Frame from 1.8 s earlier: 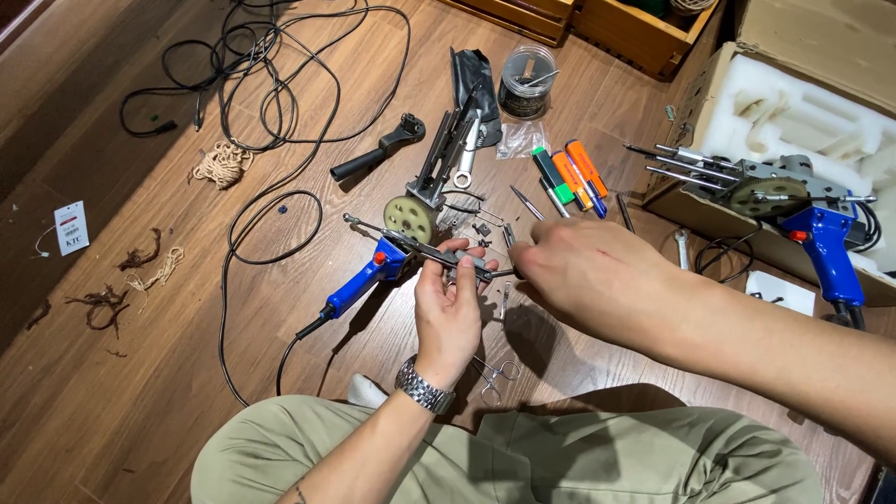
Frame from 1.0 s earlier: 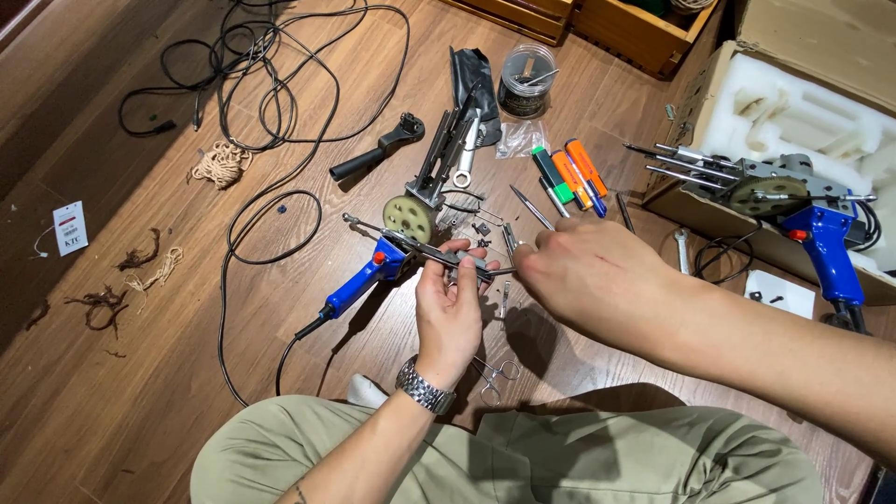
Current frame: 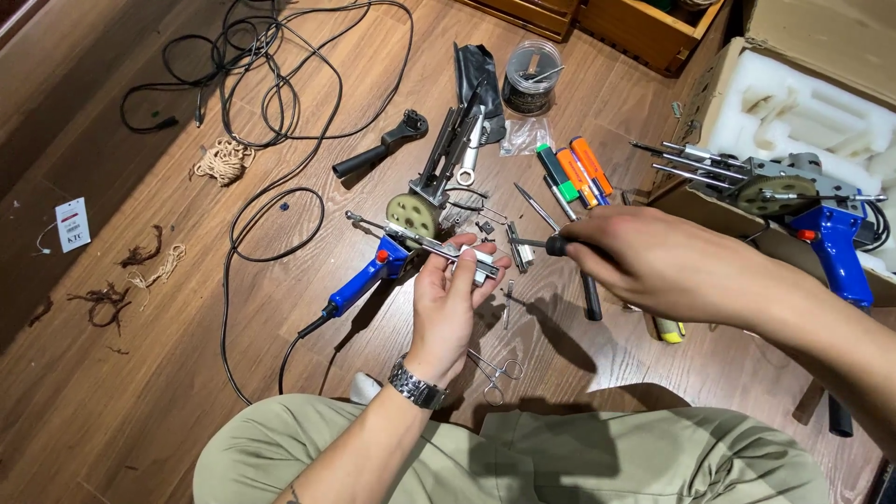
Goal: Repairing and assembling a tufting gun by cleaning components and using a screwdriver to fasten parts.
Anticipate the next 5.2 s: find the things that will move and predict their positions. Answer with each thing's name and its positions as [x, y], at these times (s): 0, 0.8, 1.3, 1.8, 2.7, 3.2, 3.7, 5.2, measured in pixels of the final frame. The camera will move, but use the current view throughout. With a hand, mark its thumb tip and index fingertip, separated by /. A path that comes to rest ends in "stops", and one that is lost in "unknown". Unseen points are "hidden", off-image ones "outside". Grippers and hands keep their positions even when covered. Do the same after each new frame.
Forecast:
black-handled screwdriver: [563, 246] [558, 246] [554, 249] [585, 218] [631, 212] [570, 260] [561, 261] [554, 261]
metal slider block with long arm: [473, 262] [486, 267] [485, 268] [452, 245] [386, 220] stops
slim metal scissor blade piece: [420, 241] [444, 242] [443, 240] [399, 220] [330, 204] stops
left hand: [468, 252]/[477, 242] [503, 272]/[498, 247] [505, 272]/[500, 249] [473, 253]/[461, 224] [416, 226]/[393, 202] stops
right hand: [566, 257]/[591, 270] [539, 258]/[551, 253] [533, 268]/[542, 248] [578, 220]/[582, 203] [629, 194]/[632, 203] [535, 259]/[546, 263] [536, 251]/[539, 267] [532, 256]/[537, 274]

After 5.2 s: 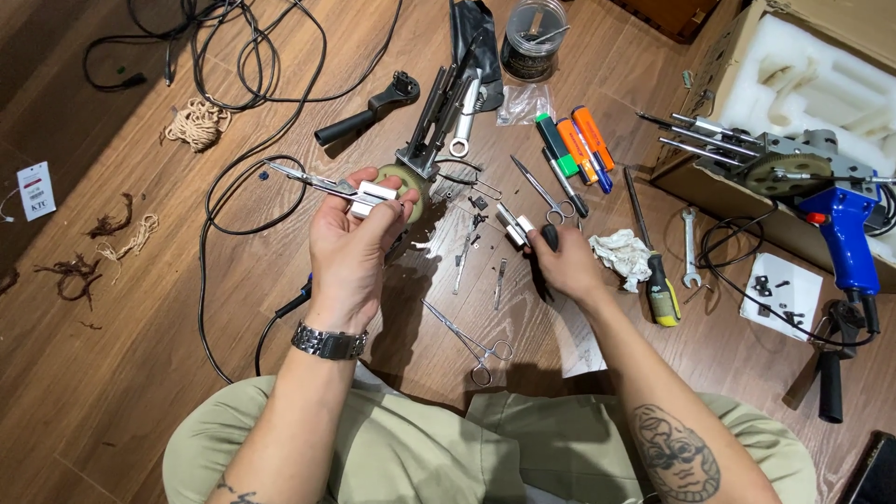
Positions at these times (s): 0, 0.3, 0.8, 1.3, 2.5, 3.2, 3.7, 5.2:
black-handled screwdriver: [550, 241] [540, 240] [522, 224] [497, 216] [504, 217] [554, 183] [523, 207] [503, 223]
metal slider block with long arm: [368, 197] [377, 199] [394, 203] [390, 201] [394, 201] [433, 216] [436, 218] [466, 241]
metal slider block with short rail: [517, 228] [521, 220] [513, 205] hidden hidden [505, 214] stops
slim metal scissor blade piece: [305, 178] [313, 176] [350, 184] [342, 181] [344, 179] [378, 183] [380, 178] [423, 201]
left hand: [401, 207]/[374, 173] [402, 207]/[382, 172] [391, 211]/[405, 179] [386, 208]/[401, 176] [394, 208]/[405, 177] [436, 221]/[440, 191] [442, 224]/[444, 190] [461, 227]/[476, 216]
right hand: [528, 236]/[532, 254] [521, 240]/[535, 239] [509, 226]/[509, 222] [494, 232]/[491, 223] [482, 226]/[492, 222] [580, 158]/[596, 134] [537, 204]/[550, 174] [510, 225]/[516, 186]

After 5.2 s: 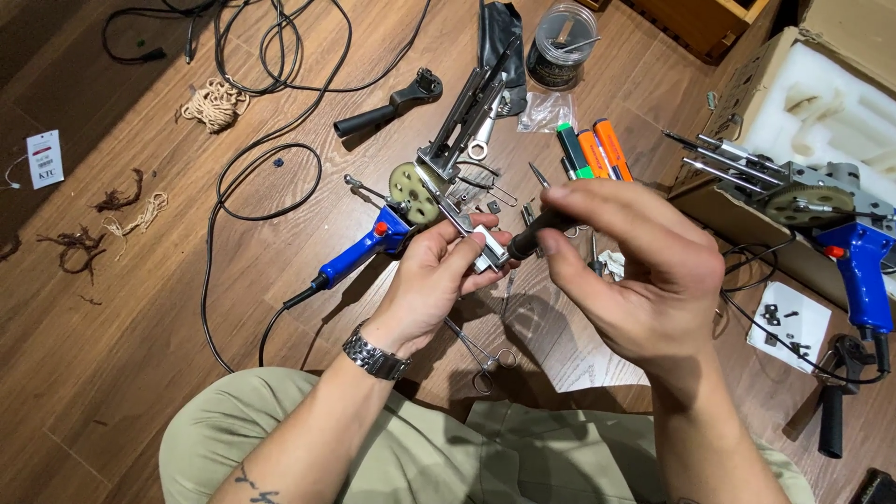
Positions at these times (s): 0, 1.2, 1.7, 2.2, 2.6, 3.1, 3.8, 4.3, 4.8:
black-handled screwdriver: [536, 235] [551, 252] [557, 286] [602, 266] [578, 224] [569, 217] [650, 245] stops
metal slider block with long arm: [484, 248] [494, 254] [499, 261] [510, 272] [534, 307] [536, 311] [527, 304] [527, 306] [453, 242]
slim metal scissor blade piece: [444, 203] [455, 211] [465, 215] [477, 218] [516, 249] [521, 257] [592, 276] [591, 272] [596, 262]
left hand: [481, 233]/[496, 223] [492, 241]/[504, 230] [500, 244]/[514, 235] [511, 258]/[530, 246] [541, 303]/[555, 291] [544, 310]/[555, 295] [510, 274]/[555, 286] [512, 273]/[556, 290] [433, 204]/[481, 214]
right hand: [542, 237]/[553, 199] [547, 265]/[555, 214] [526, 301]/[512, 278] [548, 276]/[550, 267] [530, 223]/[520, 213] [516, 223]/[519, 219] [594, 194]/[598, 208] [595, 189]/[596, 198] [606, 188]/[604, 203]

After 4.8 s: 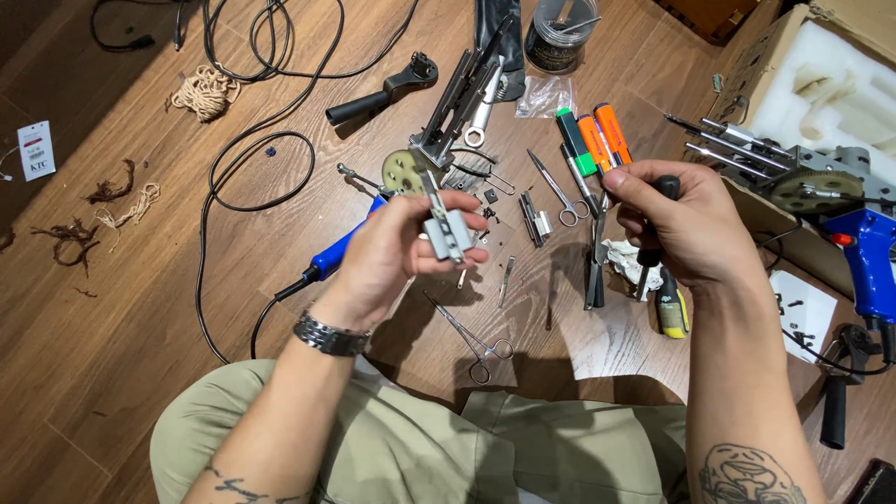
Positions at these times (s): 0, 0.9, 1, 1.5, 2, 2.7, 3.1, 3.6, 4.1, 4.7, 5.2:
black-handled screwdriver: [652, 235] [636, 243] [634, 244] [646, 267] [683, 310] [611, 289] [596, 282] [619, 302] [613, 322] [607, 315] [620, 314]
metal slider block with long arm: [447, 232] [463, 251] [466, 253] [502, 275] [531, 291] [508, 278] [503, 295] [529, 315] [543, 321] stops
slim metal scissor blade piece: [595, 252] [582, 253] [579, 254] [580, 271] [600, 302] [562, 307] stops
left hand: [426, 193]/[476, 203] [452, 211]/[497, 220] [454, 214]/[499, 221] [495, 243]/[509, 247] [524, 260]/[535, 268] [501, 252]/[510, 255] [500, 274]/[509, 279] [529, 299]/[531, 300] [535, 299]/[533, 299] [534, 299]/[534, 302] [546, 306]/[543, 308]
right hand: [605, 175]/[604, 191] [595, 183]/[597, 199] [593, 185]/[597, 196] [600, 206]/[593, 217] [614, 245]/[611, 256] [568, 267]/[569, 273] [563, 278]/[568, 283] [583, 292]/[573, 280] [577, 325]/[570, 317] [573, 316]/[573, 313] [583, 307]/[579, 304]

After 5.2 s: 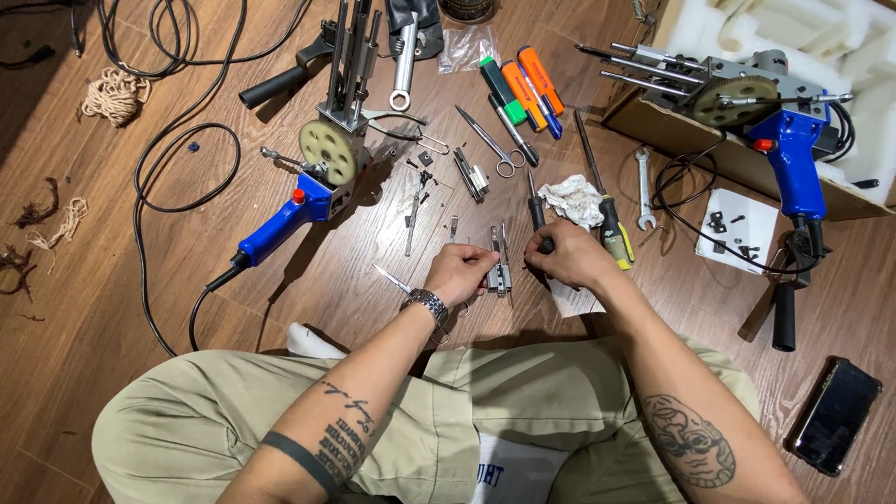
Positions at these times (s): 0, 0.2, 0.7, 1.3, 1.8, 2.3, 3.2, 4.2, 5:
metal slider block with short rail: [472, 176] [472, 176] [472, 176] [472, 176] [472, 176] [476, 176] [466, 197] [430, 209] [435, 213]
left hand: [495, 259]/[495, 262] [493, 257]/[493, 261] [442, 222]/[439, 223] [419, 204]/[415, 207] [417, 199]/[419, 209] [436, 191]/[438, 193] [458, 190]/[458, 174] [417, 201]/[420, 195] [423, 206]/[426, 199]
right hand: [531, 254]/[529, 253] [539, 255]/[546, 238] [550, 229]/[546, 214] [551, 231]/[550, 215] [537, 206]/[542, 197] [480, 181]/[482, 172] [491, 211]/[480, 198] [525, 211]/[522, 205] [525, 214]/[521, 210]

